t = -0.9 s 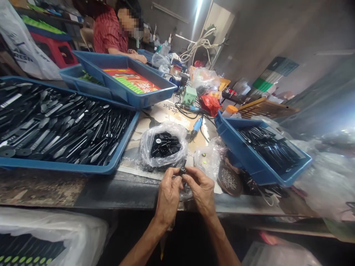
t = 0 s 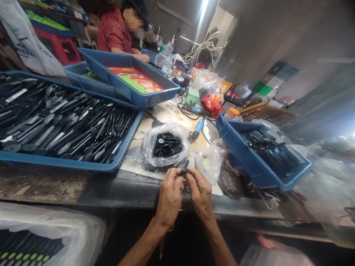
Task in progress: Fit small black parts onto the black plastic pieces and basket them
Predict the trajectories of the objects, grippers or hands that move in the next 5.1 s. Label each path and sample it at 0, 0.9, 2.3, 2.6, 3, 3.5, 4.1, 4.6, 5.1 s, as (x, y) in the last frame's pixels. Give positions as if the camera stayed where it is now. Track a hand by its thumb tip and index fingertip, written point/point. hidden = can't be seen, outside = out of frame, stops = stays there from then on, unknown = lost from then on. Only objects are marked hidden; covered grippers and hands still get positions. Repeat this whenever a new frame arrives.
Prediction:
black plastic piece with green dot: (184, 174) (184, 172) (183, 172) (184, 171) (187, 170) (186, 171) (158, 193) outside outside
right hand: (188, 175)/(184, 170) (189, 168)/(185, 176) (193, 177)/(185, 175) (190, 173)/(188, 167) (190, 170)/(187, 173) (190, 166)/(191, 177) (164, 209)/(164, 183) outside/(111, 249) outside

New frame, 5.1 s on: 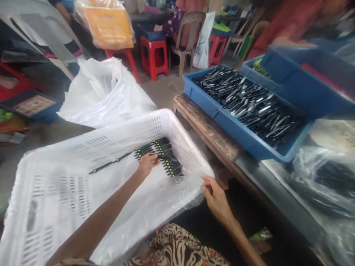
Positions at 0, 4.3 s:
right hand: (204, 185)/(202, 177) outside

